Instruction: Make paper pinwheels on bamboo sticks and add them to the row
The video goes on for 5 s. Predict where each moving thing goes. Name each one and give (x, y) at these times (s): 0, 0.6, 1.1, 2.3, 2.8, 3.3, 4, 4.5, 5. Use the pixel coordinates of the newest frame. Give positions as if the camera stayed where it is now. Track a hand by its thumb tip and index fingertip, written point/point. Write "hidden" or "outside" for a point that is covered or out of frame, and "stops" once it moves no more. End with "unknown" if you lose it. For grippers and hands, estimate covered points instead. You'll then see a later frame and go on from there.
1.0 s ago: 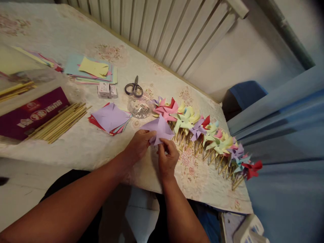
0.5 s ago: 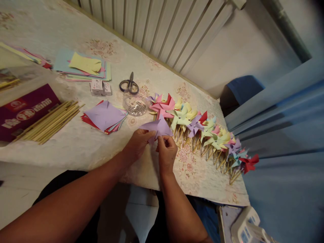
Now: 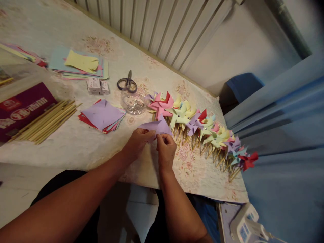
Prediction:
purple paper pinwheel: (158, 128) (160, 130) (160, 129) (160, 142) (164, 134) (165, 133) (161, 134) (155, 128) (157, 129)
right hand: (158, 134)/(157, 139) (159, 134)/(158, 140) (159, 135)/(159, 141) (158, 144)/(158, 144) (163, 137)/(162, 135) (164, 135)/(164, 134) (160, 135)/(161, 136) (165, 140)/(164, 136) (160, 137)/(157, 140)

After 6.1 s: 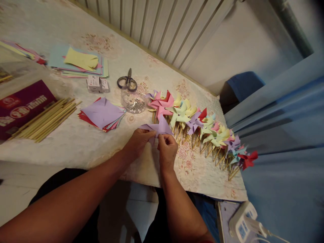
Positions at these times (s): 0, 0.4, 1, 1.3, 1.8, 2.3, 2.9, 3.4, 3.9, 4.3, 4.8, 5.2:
purple paper pinwheel: (159, 129) (159, 129) (159, 129) (158, 133) (158, 143) (161, 138) (162, 135) (161, 135) (158, 132) (155, 129) (157, 129) (158, 130)
left hand: (158, 133)/(157, 135) (158, 133)/(157, 134) (157, 132)/(157, 135) (156, 135)/(157, 135) (155, 147)/(158, 147) (158, 138)/(155, 142) (161, 138)/(160, 136) (162, 138)/(160, 138) (158, 133)/(157, 135) (155, 131)/(152, 133) (156, 133)/(155, 135) (157, 134)/(155, 137)
right hand: (160, 135)/(159, 140) (160, 134)/(159, 140) (162, 134)/(161, 138) (175, 133)/(171, 134) (155, 144)/(156, 144) (159, 139)/(159, 138) (161, 135)/(161, 135) (160, 135)/(160, 135) (170, 134)/(167, 137) (163, 138)/(163, 134) (160, 136)/(159, 140) (160, 136)/(160, 141)

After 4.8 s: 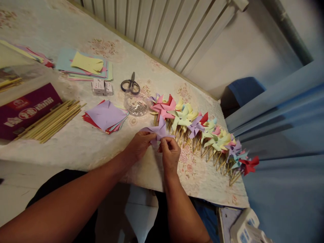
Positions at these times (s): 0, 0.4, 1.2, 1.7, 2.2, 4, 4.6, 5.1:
purple paper pinwheel: (159, 132) (160, 133) (159, 133) (159, 134) (158, 138) (143, 135) (144, 132) (140, 126)
left hand: (159, 136)/(157, 138) (159, 137)/(157, 140) (159, 136)/(158, 139) (159, 136)/(158, 139) (158, 142)/(156, 143) (145, 136)/(142, 137) (144, 134)/(143, 135) (142, 128)/(140, 131)
right hand: (162, 139)/(161, 143) (162, 139)/(162, 144) (161, 139)/(161, 143) (163, 139)/(163, 142) (160, 141)/(160, 143) (139, 105)/(139, 104) (139, 94)/(136, 95) (159, 149)/(159, 153)

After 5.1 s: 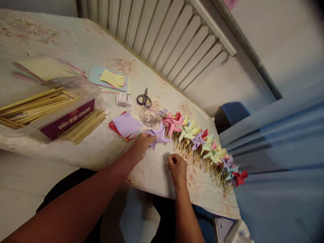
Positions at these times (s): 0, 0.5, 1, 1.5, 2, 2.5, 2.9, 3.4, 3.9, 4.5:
purple paper pinwheel: (158, 136) (162, 136) (162, 136) (163, 137) (166, 140) (168, 140) stops
left hand: (160, 138)/(157, 140) (163, 136)/(159, 138) (164, 137)/(160, 140) (164, 138)/(160, 141) (167, 140)/(163, 143) (170, 143)/(169, 144) (169, 144)/(168, 146) (170, 143)/(166, 148) (166, 145)/(165, 148) (166, 145)/(164, 148)
right hand: (169, 157)/(168, 161) (168, 163)/(164, 163) (167, 163)/(165, 164) (168, 164)/(165, 165) (174, 152)/(172, 154) (170, 145)/(168, 148) (170, 145)/(168, 147) (170, 145)/(168, 148) stops

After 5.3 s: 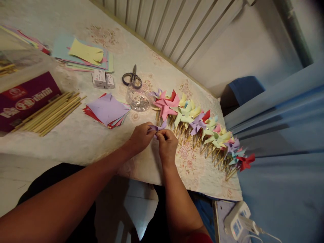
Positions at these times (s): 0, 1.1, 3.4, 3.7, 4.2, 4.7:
purple paper pinwheel: (159, 128) (161, 128) (155, 127) (153, 131) (149, 135) (148, 135)
left hand: (154, 131)/(153, 135) (155, 131)/(154, 132) (155, 129)/(153, 127) (155, 133)/(153, 130) (148, 136)/(149, 131) (148, 136)/(148, 131)
right hand: (159, 132)/(157, 136) (156, 132)/(156, 131) (157, 141)/(153, 143) (151, 141)/(151, 141) stops

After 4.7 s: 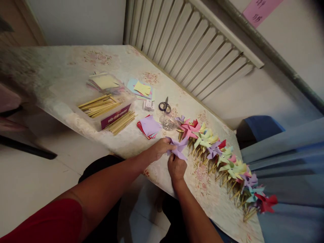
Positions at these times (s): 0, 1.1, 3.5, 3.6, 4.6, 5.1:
purple paper pinwheel: (178, 148) (175, 153) (156, 185) (152, 189) (136, 204) (143, 202)
left hand: (179, 149)/(178, 145) (172, 153)/(173, 147) (156, 189)/(150, 183) (152, 191)/(148, 184) (139, 209)/(139, 197) (144, 207)/(145, 193)

